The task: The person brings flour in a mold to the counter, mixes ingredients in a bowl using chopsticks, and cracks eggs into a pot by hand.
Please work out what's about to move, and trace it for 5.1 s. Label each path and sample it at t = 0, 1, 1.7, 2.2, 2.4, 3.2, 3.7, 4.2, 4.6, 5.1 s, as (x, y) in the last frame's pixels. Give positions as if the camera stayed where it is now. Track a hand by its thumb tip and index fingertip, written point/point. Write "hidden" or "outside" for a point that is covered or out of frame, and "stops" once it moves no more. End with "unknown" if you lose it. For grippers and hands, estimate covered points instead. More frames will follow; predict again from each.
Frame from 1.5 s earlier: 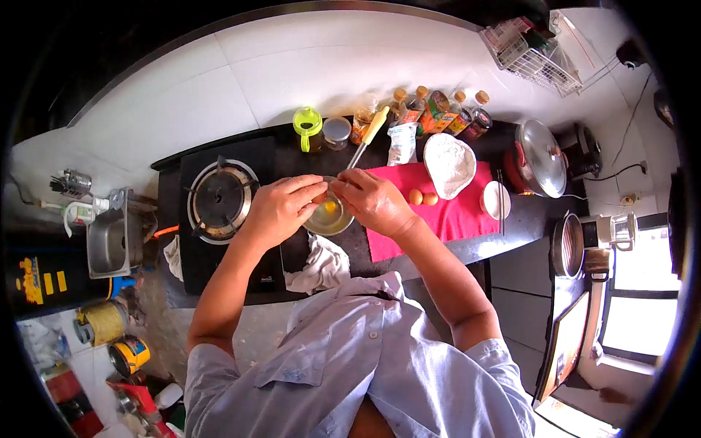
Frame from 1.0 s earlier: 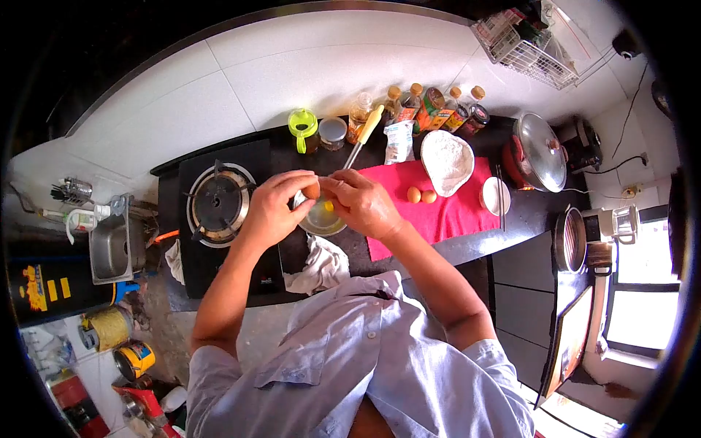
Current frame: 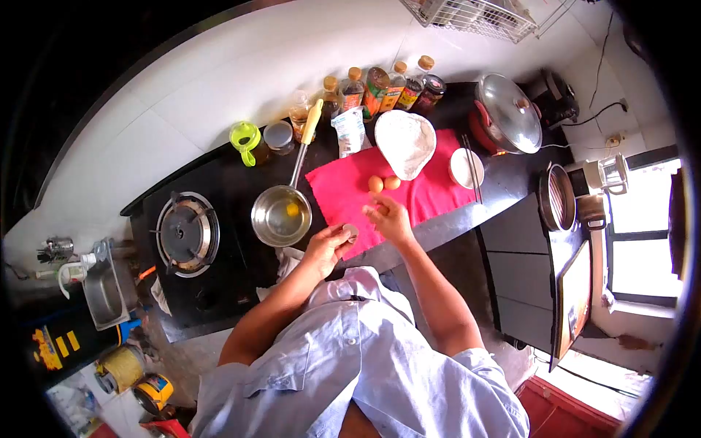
brown egg: hidden hidden hidden (260, 217) (260, 214) (267, 215) (269, 214) (257, 216) (278, 214) (324, 211)
brown egg: (376, 184) (317, 214) (261, 221) (281, 197) (283, 206) (282, 209) hidden hidden hidden hidden
left hand: (346, 231)/(349, 225) (304, 216)/(316, 206) (254, 223)/(264, 214) (262, 219)/(267, 210) (258, 215)/(263, 206) (271, 224)/(268, 209) (272, 226)/(268, 206) (261, 230)/(260, 208) (271, 228)/(266, 208) (322, 225)/(323, 210)
right hand: (364, 214)/(370, 196) (321, 227)/(319, 201) (271, 229)/(252, 213) (278, 210)/(271, 193) (279, 190)/(269, 187) (271, 223)/(264, 210) (285, 216)/(273, 205) (281, 215)/(265, 209) (289, 219)/(281, 202) (329, 220)/(329, 205)

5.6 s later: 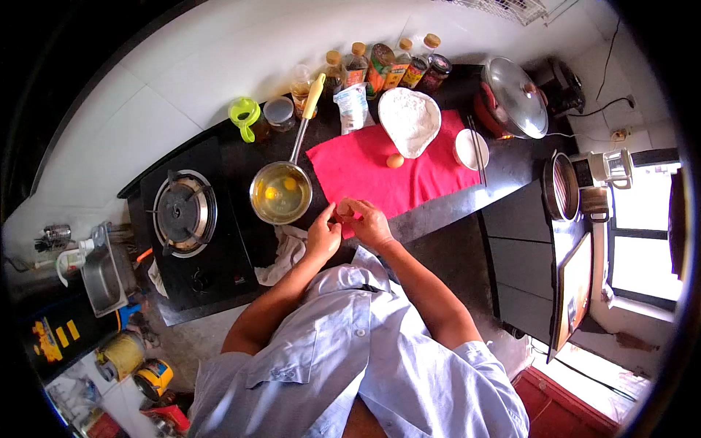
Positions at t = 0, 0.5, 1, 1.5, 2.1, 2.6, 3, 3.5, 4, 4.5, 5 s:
brown egg: (330, 195) (334, 202) (338, 208) stops
brown egg: (344, 209) (341, 212) hidden hidden (250, 211) (243, 210) (242, 212) (241, 216) (247, 207) (256, 195) (263, 191)
brown egg: (394, 161) (394, 161) (362, 169) (313, 183) (260, 191) (241, 203) (247, 202) (271, 181) (279, 189) (279, 188) (283, 184)
left hand: (339, 224)/(332, 205) (344, 222)/(336, 206) (340, 239)/(334, 225) (309, 217)/(313, 197) (253, 213)/(254, 197) (239, 205)/(251, 189) (242, 202)/(254, 198) (242, 203)/(250, 196) (246, 205)/(257, 190) (264, 203)/(259, 187) (271, 201)/(264, 184)
right hand: (346, 218)/(346, 200) (352, 223)/(353, 191) (392, 169)/(392, 161) (311, 195)/(318, 172) (272, 203)/(258, 172) (259, 207)/(239, 191) (264, 208)/(242, 191) (278, 180)/(270, 164) (284, 184)/(273, 175) (271, 200)/(262, 187) (279, 190)/(265, 178)

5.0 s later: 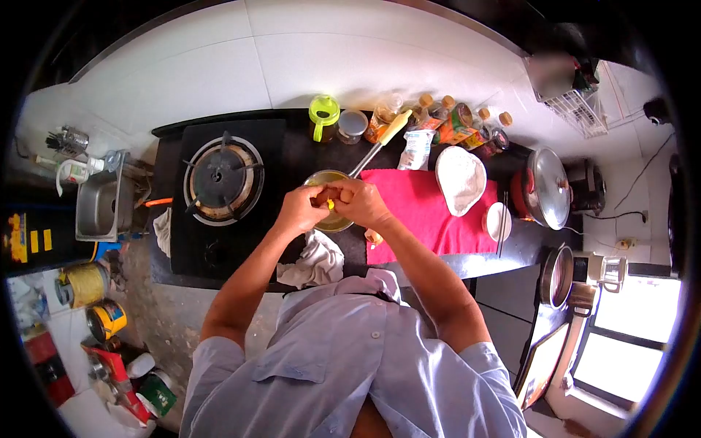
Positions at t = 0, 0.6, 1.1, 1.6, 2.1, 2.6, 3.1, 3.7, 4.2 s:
brown egg: (326, 195) (329, 189) (341, 206) (374, 203) (377, 226) (380, 234) (397, 224) stops
brown egg: (346, 196) hidden hidden hidden hidden hidden hidden (360, 214) (348, 200)
left hand: (326, 206)/(324, 187) (327, 201)/(333, 179) (333, 221)/(332, 207) (366, 222)/(372, 205) (370, 240)/(375, 236) (376, 233)/(380, 235) (356, 241)/(357, 237) (327, 229)/(333, 235) (332, 211)/(330, 191)
right hand: (339, 200)/(330, 184) (353, 199)/(341, 181) (348, 209)/(348, 197) (376, 211)/(381, 197) (377, 233)/(381, 220) (378, 239)/(385, 228) (391, 229)/(400, 214) (362, 223)/(366, 205) (356, 191)/(347, 187)

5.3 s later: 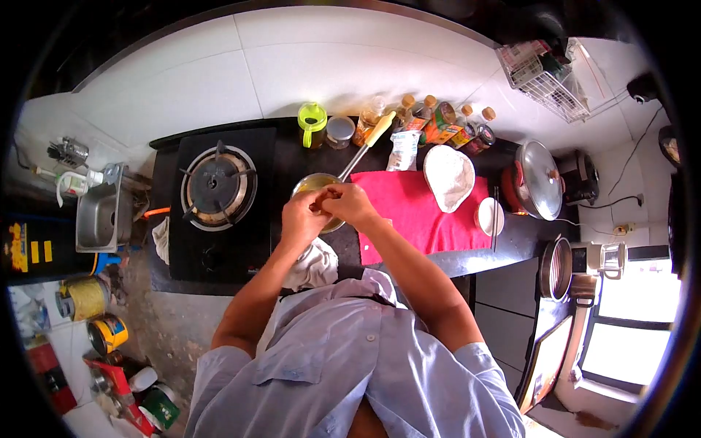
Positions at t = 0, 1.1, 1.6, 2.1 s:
left hand: (332, 210)/(328, 191) (304, 205)/(312, 189) (309, 198)/(321, 184) (312, 212)/(315, 196)
right hand: (325, 204)/(322, 199) (333, 207)/(320, 180) (343, 193)/(327, 166) (340, 212)/(337, 190)

